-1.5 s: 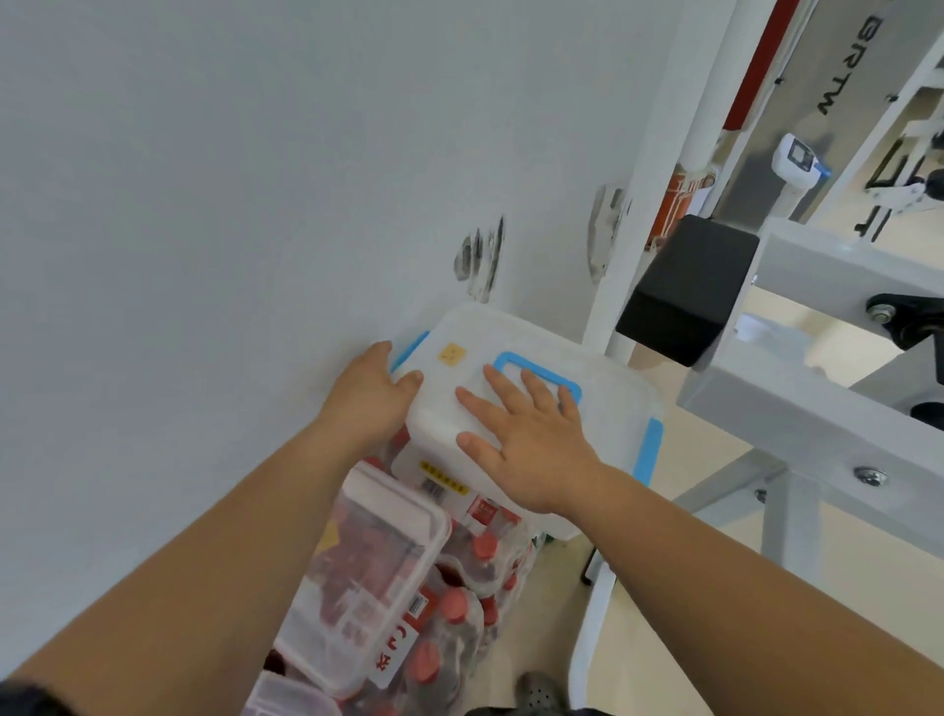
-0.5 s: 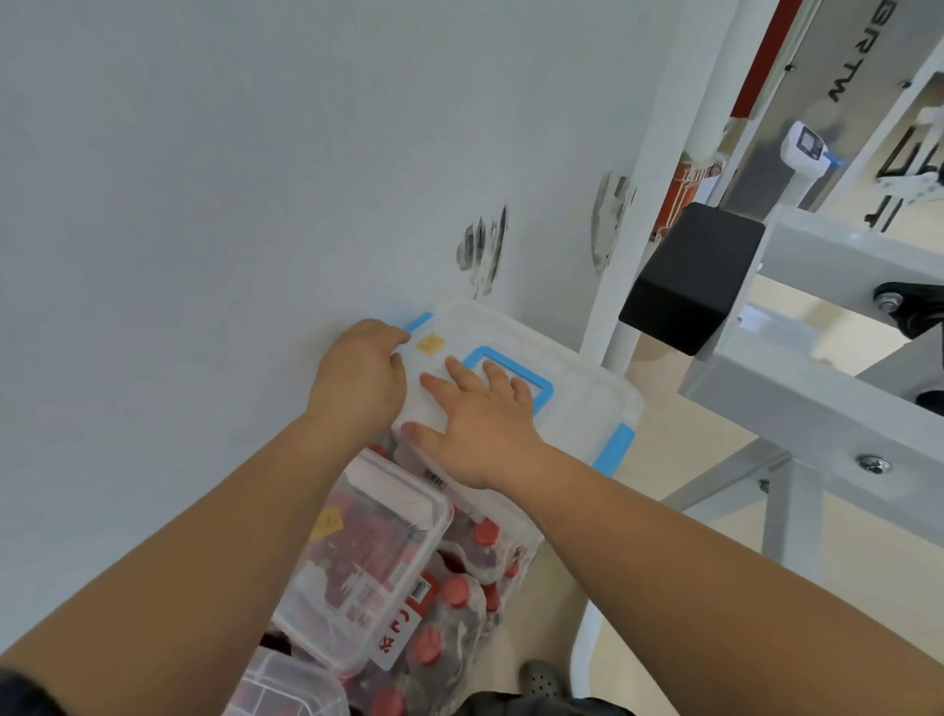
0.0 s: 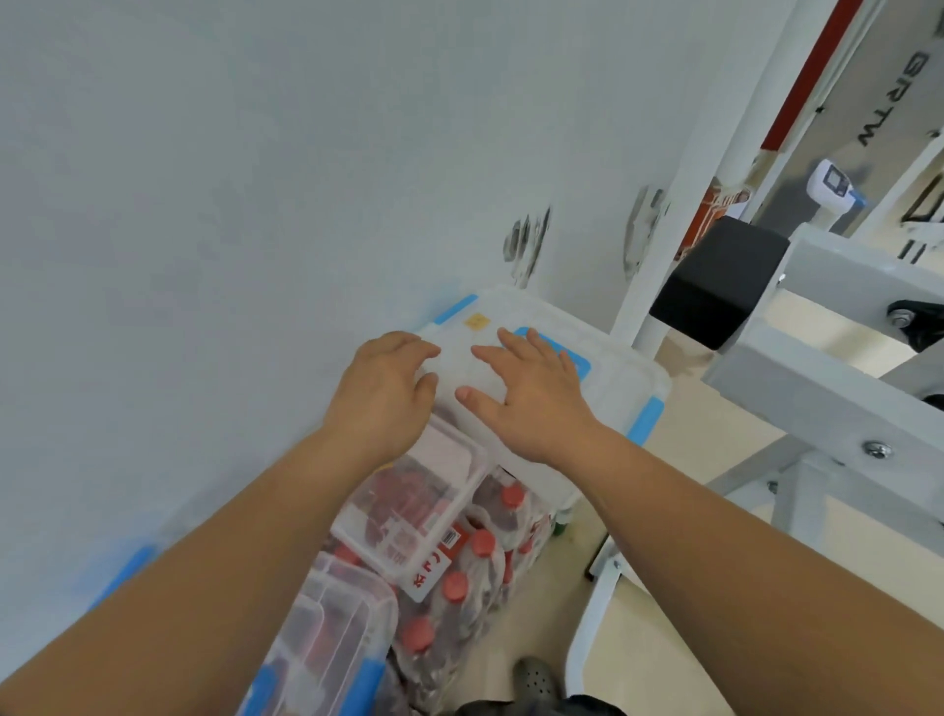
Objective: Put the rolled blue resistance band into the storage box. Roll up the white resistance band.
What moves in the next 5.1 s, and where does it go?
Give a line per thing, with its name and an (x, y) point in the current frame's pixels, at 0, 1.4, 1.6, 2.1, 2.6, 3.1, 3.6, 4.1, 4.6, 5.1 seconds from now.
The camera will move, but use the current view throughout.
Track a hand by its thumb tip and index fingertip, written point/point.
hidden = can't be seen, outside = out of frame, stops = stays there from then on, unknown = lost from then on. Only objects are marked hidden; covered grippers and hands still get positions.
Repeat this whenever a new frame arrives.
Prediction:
left hand: (423, 372)/(430, 347) outside outside outside outside outside unknown
right hand: (459, 385)/(473, 343) outside outside outside outside outside unknown

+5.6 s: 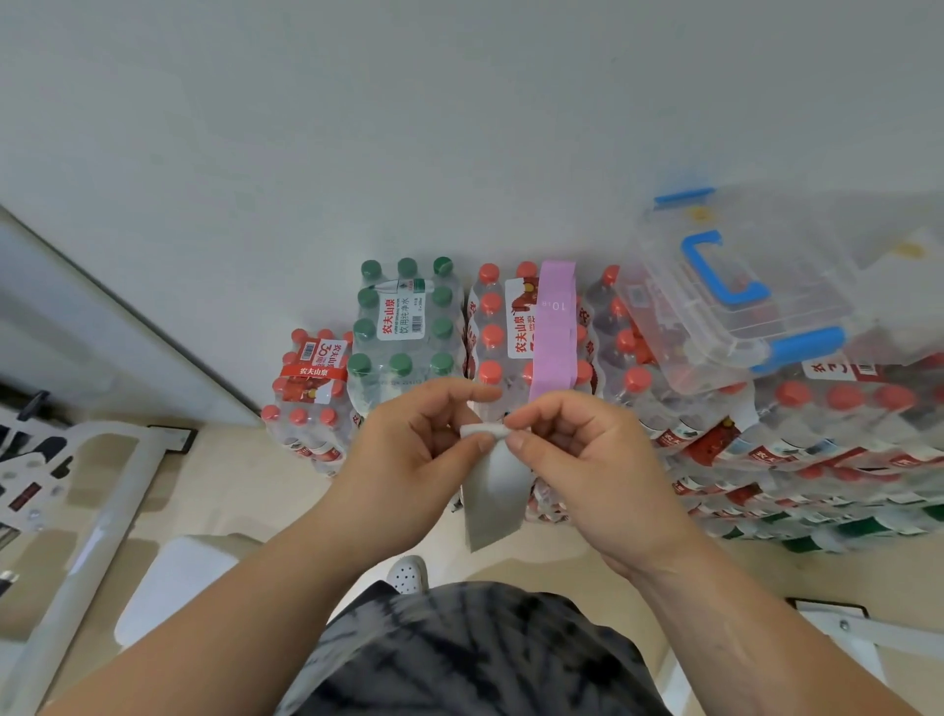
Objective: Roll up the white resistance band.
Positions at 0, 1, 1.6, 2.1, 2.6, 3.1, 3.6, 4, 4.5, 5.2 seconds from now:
white resistance band: (494, 480) (523, 464) (535, 446) (537, 416) (554, 426) (552, 432) (550, 425) (553, 431) (550, 439) (543, 436)
left hand: (484, 433)/(498, 407) (502, 421)/(517, 393) (522, 405)/(531, 384) (530, 375)/(537, 356) (539, 380)/(543, 365) (526, 390)/(541, 361) (540, 379)/(542, 356) (546, 396)/(544, 361) (533, 396)/(540, 364) (538, 396)/(535, 363)
right hand: (505, 435)/(503, 419) (528, 407)/(538, 403) (549, 388)/(559, 373) (556, 367)/(565, 356) (549, 371)/(559, 354) (547, 381)/(560, 362) (560, 382)/(567, 363) (560, 372)/(569, 360) (575, 373)/(569, 358) (557, 384)/(560, 364)

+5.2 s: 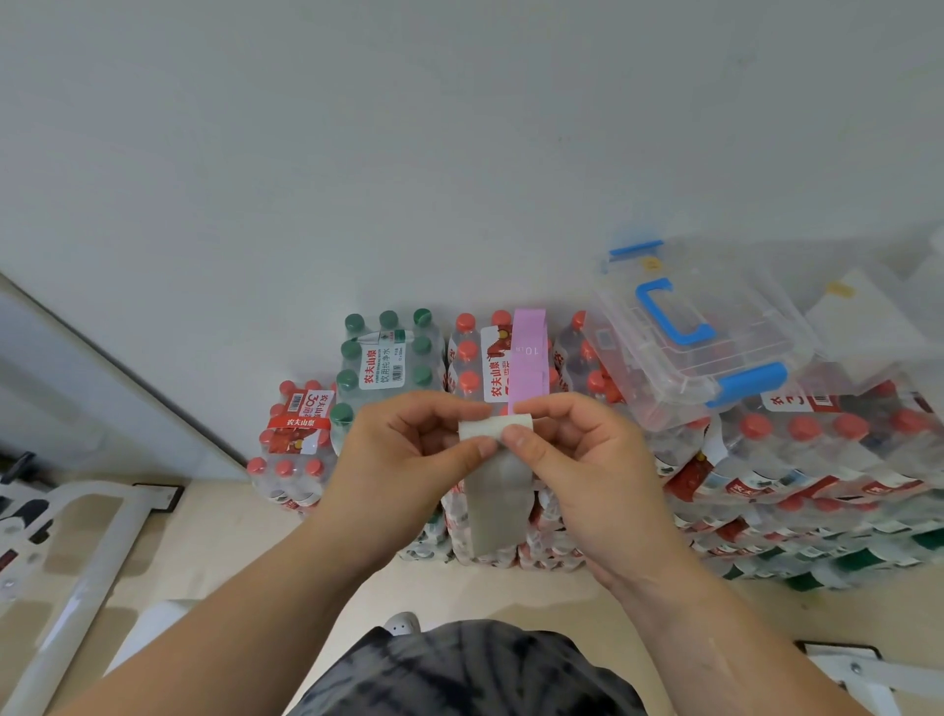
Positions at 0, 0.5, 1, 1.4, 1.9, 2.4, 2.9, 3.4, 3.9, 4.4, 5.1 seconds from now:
white resistance band: (497, 475) (504, 469) (505, 461) (508, 458) (510, 454) (507, 436) (506, 429) (516, 435) (507, 424) (526, 431) (533, 429)
left hand: (490, 438)/(489, 408) (488, 440)/(494, 408) (488, 430)/(495, 402) (489, 416)/(494, 388) (490, 430)/(485, 391) (478, 404)/(476, 388) (496, 411)/(485, 385) (491, 413)/(485, 380) (482, 382)/(481, 379) (494, 433)/(482, 421) (507, 413)/(504, 399)
right hand: (508, 426)/(512, 408) (521, 411)/(517, 400) (522, 408)/(521, 389) (519, 419)/(520, 390) (531, 414)/(526, 394) (525, 399)/(538, 367) (528, 413)/(532, 387) (520, 414)/(536, 375) (518, 421)/(518, 403) (549, 410)/(534, 396) (547, 403)/(550, 367)

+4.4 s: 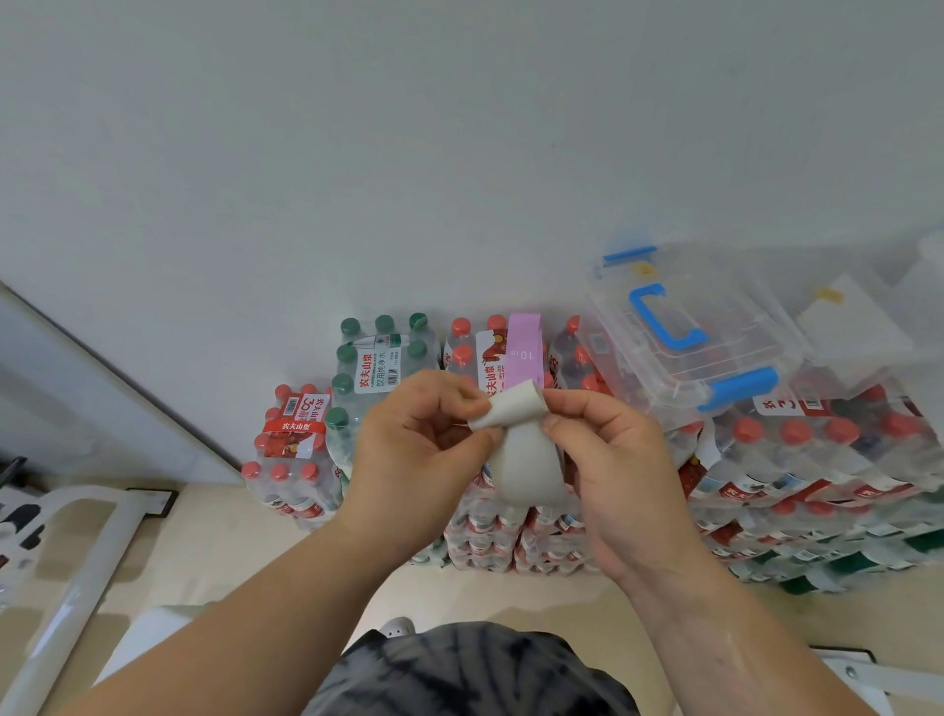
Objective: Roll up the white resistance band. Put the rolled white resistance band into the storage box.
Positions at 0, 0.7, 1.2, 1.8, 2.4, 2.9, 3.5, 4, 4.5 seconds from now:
white resistance band: (519, 435) (526, 433) (523, 422) (546, 424) (501, 374) (495, 316) (677, 290) (913, 293) (892, 368)
left hand: (488, 437)/(476, 425) (500, 418)/(497, 403) (489, 415)/(480, 400) (518, 442)/(527, 432) (502, 382)/(503, 361) (488, 324)/(493, 307) (669, 298)/(674, 282) (906, 300)/(910, 286) (810, 370)/(800, 348)
right hand: (542, 414)/(527, 400) (540, 407)/(543, 371) (536, 417)/(542, 374) (550, 396)/(555, 377) (510, 370)/(527, 343) (510, 322)/(522, 295) (688, 297)/(705, 264) (906, 300)/(902, 284) (878, 365)/(875, 350)

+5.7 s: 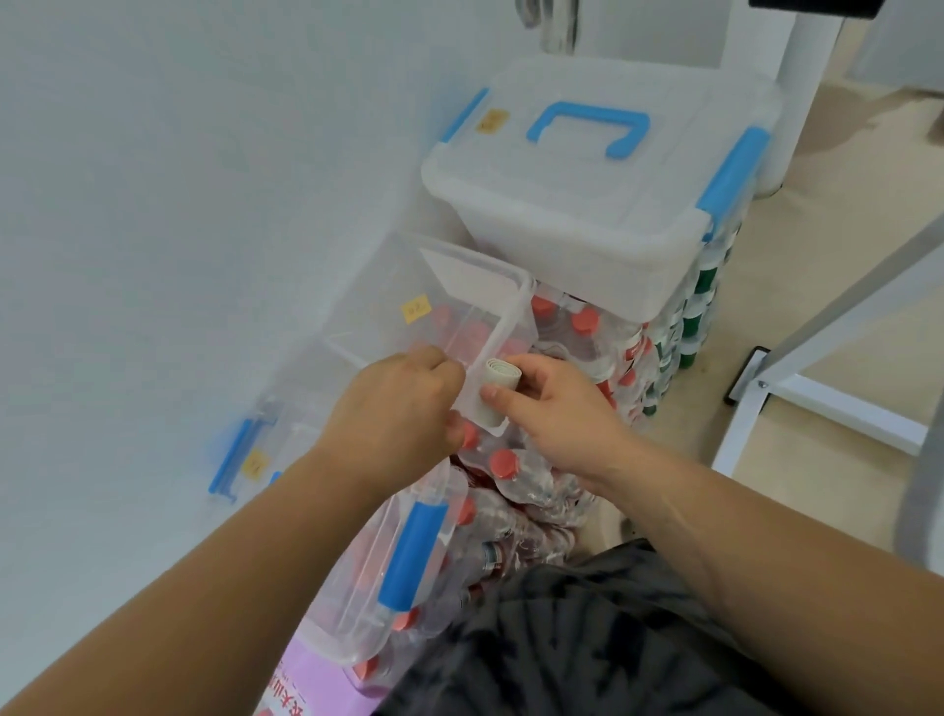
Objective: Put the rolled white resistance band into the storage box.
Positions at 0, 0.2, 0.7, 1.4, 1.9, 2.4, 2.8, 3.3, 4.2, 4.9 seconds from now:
white resistance band: (499, 379) (498, 381) (497, 374) (502, 365) (503, 368) (497, 363) (494, 367) (371, 377) (327, 443) (395, 311)
clear plastic lid with yellow sticker: (423, 317) (426, 312) (426, 309) (421, 299) (416, 292) (413, 263) (374, 246) (219, 434) (292, 518) (287, 521)
left hand: (462, 409)/(454, 379) (445, 410)/(436, 397) (439, 406)/(440, 389) (420, 368)/(439, 348) (406, 334)/(411, 311) (412, 280)/(402, 262) (317, 224)/(301, 215) outside (181, 521)/(176, 494) (369, 353)/(335, 327)
right hand: (486, 385)/(480, 379) (483, 387)/(479, 377) (479, 383)/(479, 370) (486, 382)/(485, 355) (487, 384)/(486, 361) (481, 377)/(476, 359) (479, 370)/(473, 355) (357, 396)/(339, 353) (307, 455)/(310, 435) (396, 334)/(392, 307)

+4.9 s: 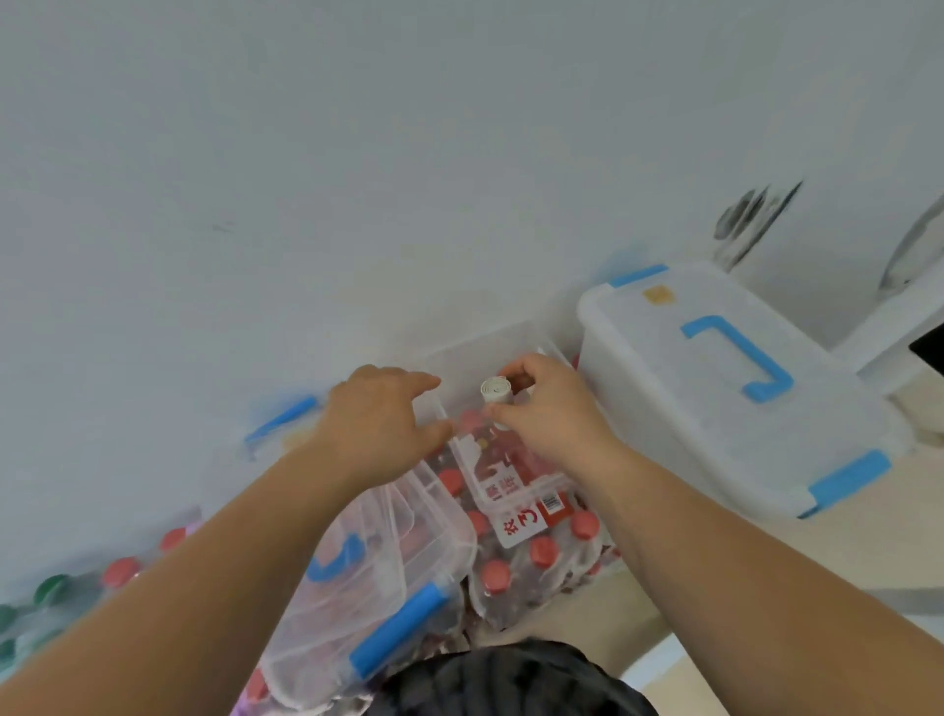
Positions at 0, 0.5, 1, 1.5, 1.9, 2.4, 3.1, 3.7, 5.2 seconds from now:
white resistance band: (496, 393) (468, 394) (456, 405) (449, 405) (448, 407) (454, 409) (449, 408) stops
left hand: (459, 418)/(437, 373) (465, 434)/(428, 375) (465, 436)/(428, 377) (464, 432)/(427, 375) (465, 437)/(427, 378) (463, 434)/(427, 374) (469, 435)/(431, 390) (471, 432)/(432, 376) (435, 408)/(403, 364)
right hand: (483, 410)/(496, 388) (471, 413)/(467, 392) (453, 424)/(451, 400) (446, 408)/(451, 407) (459, 414)/(460, 401) (472, 412)/(463, 402) (461, 416)/(454, 401) (448, 417)/(462, 398) (456, 350)/(449, 361)

